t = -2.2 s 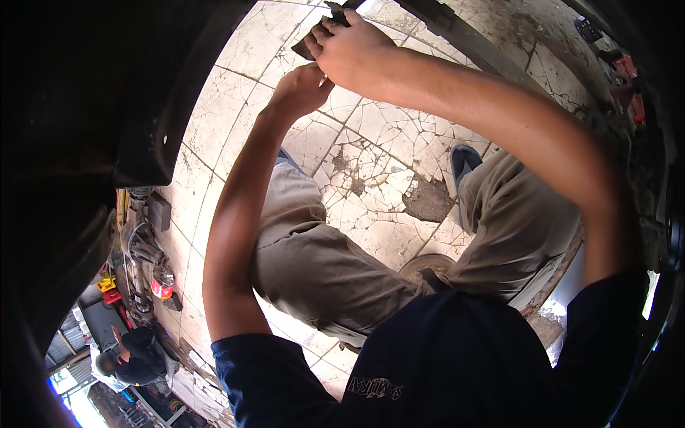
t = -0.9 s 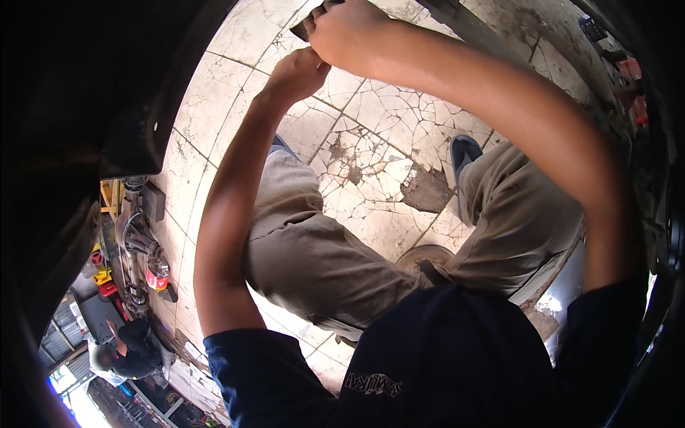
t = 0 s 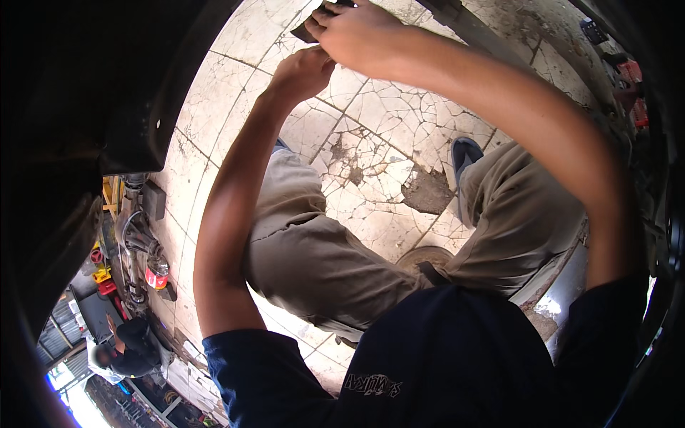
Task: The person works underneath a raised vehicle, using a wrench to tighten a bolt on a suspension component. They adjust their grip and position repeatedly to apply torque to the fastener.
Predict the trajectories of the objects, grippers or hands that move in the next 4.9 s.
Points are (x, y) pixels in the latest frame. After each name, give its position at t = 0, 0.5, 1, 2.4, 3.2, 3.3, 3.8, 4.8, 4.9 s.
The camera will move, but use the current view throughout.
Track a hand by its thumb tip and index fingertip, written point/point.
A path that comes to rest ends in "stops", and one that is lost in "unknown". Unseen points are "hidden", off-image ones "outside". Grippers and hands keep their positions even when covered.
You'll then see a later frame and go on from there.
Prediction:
dark metal bracket plate: (309, 28) (313, 14) (312, 27) (318, 17) (310, 19) (315, 16) stops
right hand: (330, 41)/(316, 14) (338, 36)/(319, 9) (340, 38)/(318, 15) (347, 39)/(321, 22) (339, 38)/(315, 21) (339, 39)/(317, 17) (344, 30)/(322, 9) (348, 34)/(311, 19) (347, 40)/(310, 23)

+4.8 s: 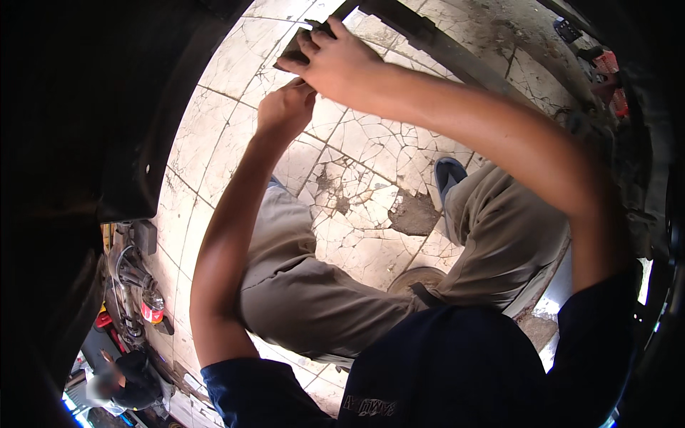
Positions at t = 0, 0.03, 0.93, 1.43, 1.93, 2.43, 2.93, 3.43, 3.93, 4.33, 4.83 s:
left hand: (312, 92)/(313, 89) (308, 94)/(308, 91) (326, 84)/(320, 61) (296, 86)/(304, 83) (304, 78)/(299, 71) (321, 84)/(317, 80) (316, 78)/(310, 78) (304, 84)/(299, 86) (309, 82)/(299, 84) (318, 80)/(316, 89) (321, 82)/(315, 88)
right hand: (322, 70)/(285, 56) (321, 75)/(285, 61) (309, 79)/(282, 58) (309, 78)/(273, 62) (309, 79)/(275, 60) (309, 81)/(280, 58) (308, 80)/(279, 58) (312, 75)/(284, 53) (321, 69)/(281, 56) (332, 72)/(289, 54) (326, 64)/(285, 53)

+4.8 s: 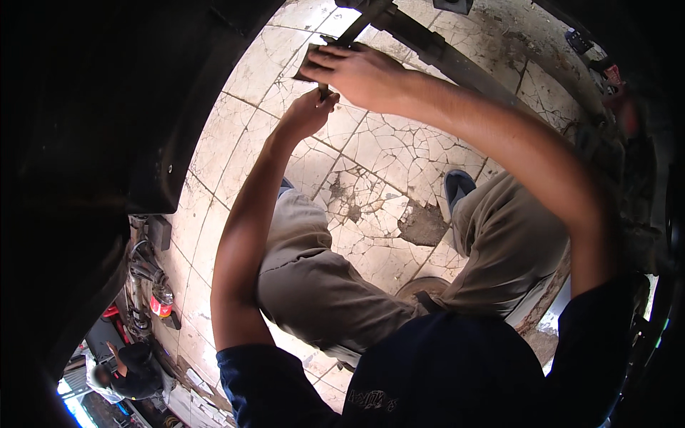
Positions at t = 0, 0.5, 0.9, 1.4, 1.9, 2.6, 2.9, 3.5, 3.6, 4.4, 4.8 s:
dark metal bracket plate: (312, 64) (309, 70) (311, 64) (309, 65) (307, 75) (308, 67) (305, 67) (305, 69) stops
right hand: (340, 82)/(301, 70) (332, 94)/(303, 67) (337, 88)/(306, 64) (335, 87)/(305, 65) (336, 94)/(307, 71) (341, 87)/(306, 67) (337, 91)/(305, 69) (338, 91)/(302, 68) (337, 92)/(301, 69) (332, 89)/(297, 71) (338, 91)/(301, 69)

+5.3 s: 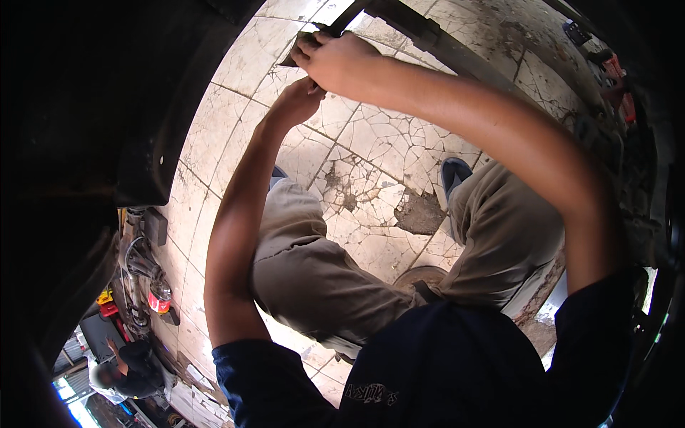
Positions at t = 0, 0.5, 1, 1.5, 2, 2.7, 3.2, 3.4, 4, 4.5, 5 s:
dark metal bracket plate: (298, 51) (298, 52) (292, 66) (296, 54) (299, 48) (301, 50) (299, 52) stops

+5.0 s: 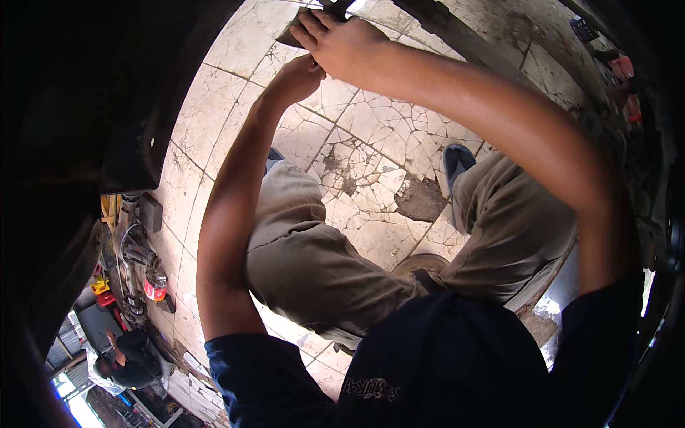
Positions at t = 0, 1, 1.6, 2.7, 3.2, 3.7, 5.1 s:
right hand: (335, 60)/(298, 24) (317, 66)/(292, 37) (321, 64)/(304, 43) (332, 60)/(308, 23) (334, 63)/(308, 31) (339, 62)/(312, 29) (332, 63)/(296, 37)

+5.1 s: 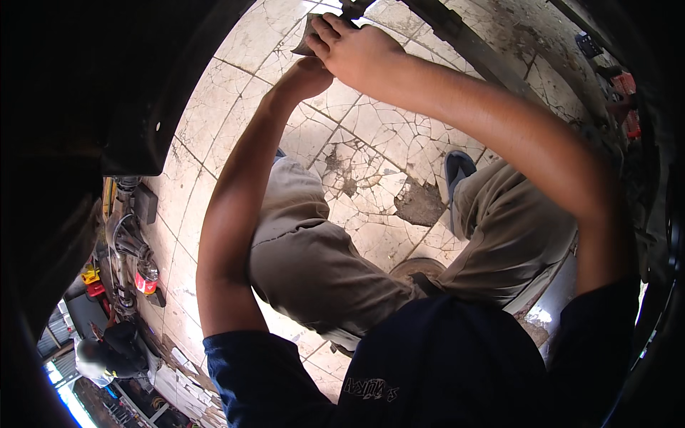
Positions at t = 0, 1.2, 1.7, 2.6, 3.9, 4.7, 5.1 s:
dark metal bracket plate: (309, 39) (314, 25) (316, 22) (321, 26) (311, 32) (313, 21) (316, 21)
left hand: (328, 68)/(333, 61) (344, 65)/(338, 67) (344, 59)/(338, 67) (344, 59)/(337, 66) (333, 66)/(332, 64) (340, 61)/(335, 64) (344, 59)/(338, 68)
right hand: (346, 61)/(312, 31) (340, 50)/(330, 33) (348, 48)/(338, 34) (353, 52)/(333, 16) (346, 57)/(335, 34) (338, 46)/(322, 11) (344, 42)/(322, 14)

